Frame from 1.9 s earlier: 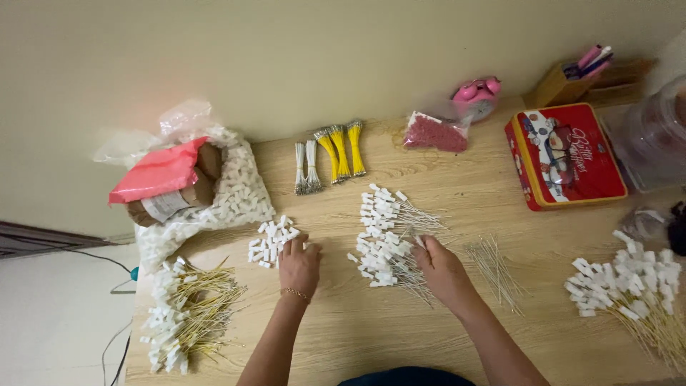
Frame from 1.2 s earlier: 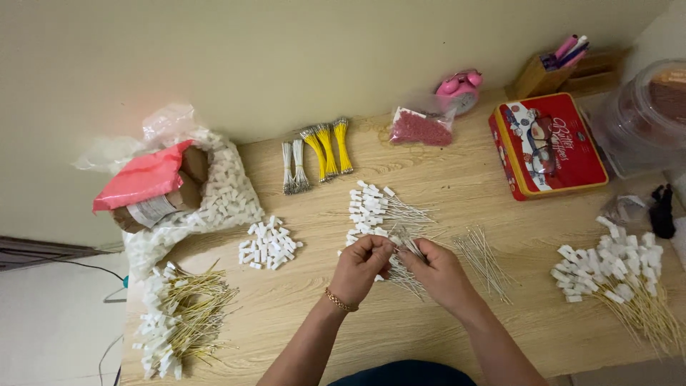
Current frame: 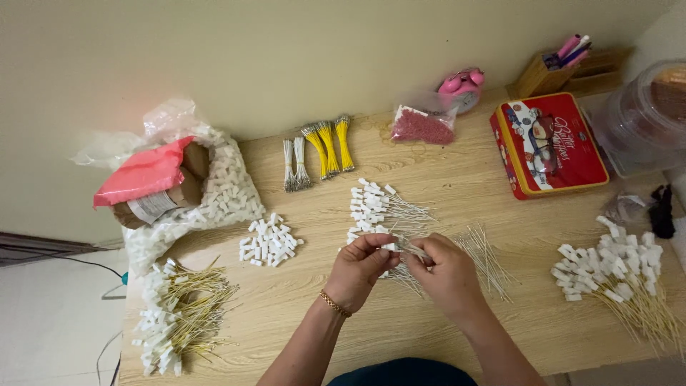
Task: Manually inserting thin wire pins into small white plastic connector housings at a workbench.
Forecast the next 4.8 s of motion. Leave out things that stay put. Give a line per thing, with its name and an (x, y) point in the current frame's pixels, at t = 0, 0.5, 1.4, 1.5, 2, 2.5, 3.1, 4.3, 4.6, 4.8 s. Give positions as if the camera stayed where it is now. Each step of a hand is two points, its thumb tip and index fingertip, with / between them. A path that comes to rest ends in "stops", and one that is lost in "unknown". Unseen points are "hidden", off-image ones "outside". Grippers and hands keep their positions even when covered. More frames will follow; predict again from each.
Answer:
bunch of thin white wires with metal pins: (414, 250) (412, 252) (399, 257) (395, 257) (394, 251) (410, 238) (414, 253) (425, 251) (431, 251) (423, 253)
pile of loose white connector housings: (269, 241) (269, 241) (269, 241) (269, 241) (269, 241) (263, 246) (296, 274) stops
small white connector housing: hidden hidden hidden hidden hidden hidden (252, 273) (355, 258) (394, 252) (391, 247)
left hand: (386, 254)/(390, 240) (389, 256)/(394, 241) (380, 259)/(385, 250) (380, 260)/(384, 251) (302, 238)/(298, 228) (289, 244)/(268, 230) (249, 276)/(245, 255) (401, 256)/(405, 260) (386, 245)/(394, 238) (379, 241)/(387, 235)
right hand: (409, 260)/(410, 247) (414, 260)/(411, 246) (400, 266)/(398, 256) (395, 267)/(395, 261) (391, 258)/(397, 264) (407, 245)/(412, 235) (409, 263)/(410, 258) (418, 264)/(416, 263) stops

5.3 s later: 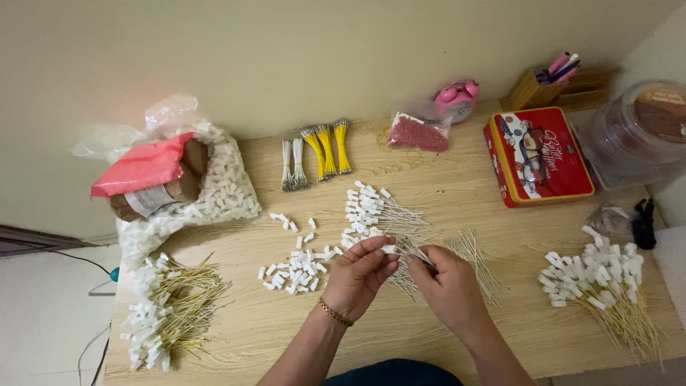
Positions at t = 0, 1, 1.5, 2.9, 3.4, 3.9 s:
bunch of thin white wires with metal pins: (417, 253) (409, 260) (413, 259) (410, 238) (414, 245) (411, 252)
left hand: (379, 251)/(386, 240) (382, 258)/(386, 243) (376, 257)/(380, 241) (321, 235)/(319, 222) (321, 228)/(319, 223) (372, 240)/(378, 229)
right hand: (411, 264)/(411, 261) (408, 271)/(410, 260) (411, 268)/(414, 258) (408, 249)/(407, 245) (402, 253)/(398, 256) (401, 261)/(398, 256)

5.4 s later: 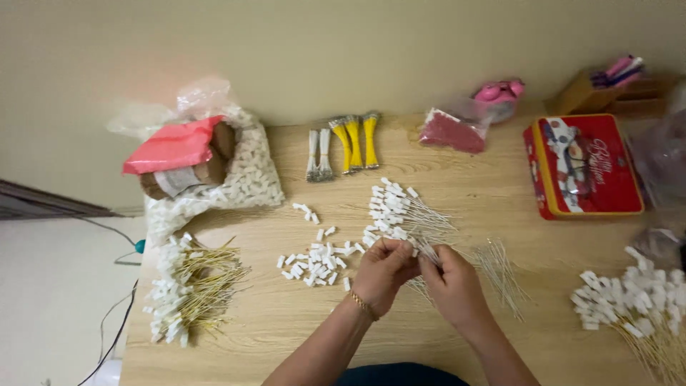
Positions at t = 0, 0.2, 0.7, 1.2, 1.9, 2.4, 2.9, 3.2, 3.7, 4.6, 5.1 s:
bunch of thin white wires with metal pins: (428, 252) (420, 249) (423, 244) (435, 242) (450, 244) (444, 247) (444, 247) (439, 247) (426, 248) (461, 236) (437, 237)
left hand: (406, 245)/(404, 247) (380, 237)/(375, 231) (337, 229)/(335, 224) (415, 238)/(417, 236) (407, 231)/(411, 231) (402, 233)/(406, 232) (403, 233)/(406, 233) (404, 233)/(407, 236) (408, 233)/(410, 236) (360, 229)/(347, 219) (348, 234)/(344, 229)
right hand: (422, 261)/(425, 266) (417, 257)/(418, 268) (421, 254)/(417, 251) (428, 256)/(426, 254) (434, 254)/(430, 254) (428, 259)/(430, 257) (433, 257)/(434, 261) (434, 260)/(436, 253) (430, 258)/(433, 250) (451, 246)/(449, 243) (417, 241)/(415, 238)

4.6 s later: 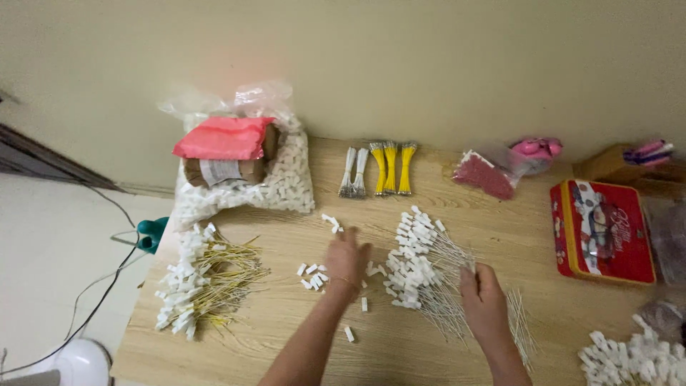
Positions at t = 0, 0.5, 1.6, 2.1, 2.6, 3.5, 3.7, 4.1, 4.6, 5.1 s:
bunch of thin white wires with metal pins: (472, 266) (457, 263) (464, 267) (456, 268) (444, 270) (443, 264) (438, 262) (460, 267) (450, 272) (439, 269)
left hand: (370, 245)/(357, 234) (357, 248)/(354, 243) (416, 246)/(419, 240) (418, 263)/(428, 250) (408, 254)/(417, 252) (413, 249)/(416, 247) (414, 250)/(414, 251) (371, 241)/(371, 233) (343, 231)/(340, 219) (414, 266)/(419, 257)
right hand: (462, 274)/(459, 271) (439, 264)/(434, 261) (448, 270)/(455, 262) (446, 275)/(449, 266) (434, 279)/(434, 272) (432, 270)/(434, 266) (430, 268)/(431, 266) (457, 277)/(451, 265) (443, 280)/(439, 275) (437, 279)/(430, 283)

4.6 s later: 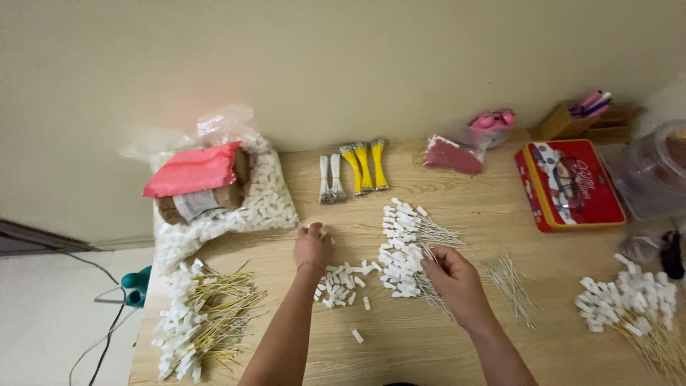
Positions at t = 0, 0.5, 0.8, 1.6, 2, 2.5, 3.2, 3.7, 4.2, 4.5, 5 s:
bunch of thin white wires with metal pins: (431, 255) (420, 255) (428, 262) (438, 250) (443, 259) (430, 266) (419, 271) (410, 268) (405, 264) (409, 258) (424, 250)
left hand: (326, 237)/(321, 227) (395, 258)/(398, 247) (407, 260)/(410, 264) (408, 261)/(412, 262) (400, 257)/(404, 243) (389, 251)/(396, 245) (389, 250)/(393, 264) (388, 251)/(387, 267) (390, 250)/(390, 262) (359, 242)/(351, 236) (321, 245)/(325, 243)
right hand: (426, 265)/(422, 261) (419, 265)/(414, 270) (421, 273)/(418, 275) (433, 259)/(428, 265) (426, 269)/(423, 269) (420, 274)/(425, 265) (412, 276)/(416, 268) (413, 276)/(415, 268) (409, 270)/(411, 265) (407, 265)/(406, 262) (421, 255)/(418, 262)

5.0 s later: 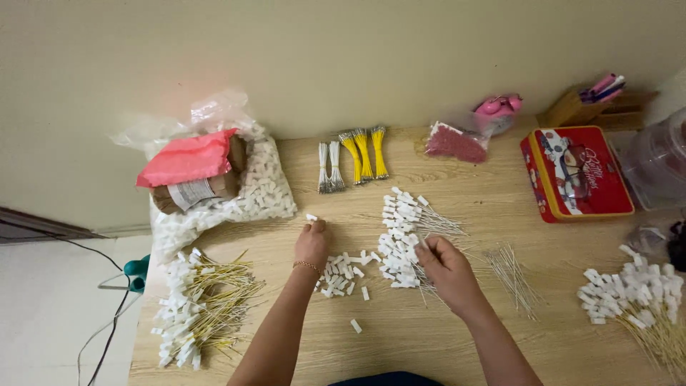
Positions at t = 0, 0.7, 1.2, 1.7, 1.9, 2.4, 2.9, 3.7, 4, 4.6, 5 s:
bunch of thin white wires with metal pins: (423, 244) (426, 253) (434, 255) (436, 255) (435, 255) (431, 257) (433, 256) (428, 260) (424, 258) (409, 254) (419, 253)
small white connector housing: hidden hidden hidden (411, 265) (410, 262) (404, 250) (402, 249) (399, 248) (401, 252) (397, 253) hidden
left hand: (322, 239)/(326, 236) (378, 238)/(382, 229) (410, 251)/(411, 258) (409, 249)/(412, 258) (406, 246)/(409, 250) (392, 240)/(398, 237) (391, 247)/(399, 235) (388, 246)/(400, 234) (390, 250)/(402, 239) (390, 252)/(398, 243) (307, 229)/(313, 218)
right hand: (421, 249)/(418, 256) (418, 261)/(416, 263) (422, 263)/(418, 262) (420, 264)/(419, 262) (422, 262)/(419, 258) (420, 266)/(420, 262) (421, 265)/(424, 258) (420, 270)/(424, 265) (417, 270)/(418, 265) (408, 265)/(409, 261) (417, 259)/(416, 259)

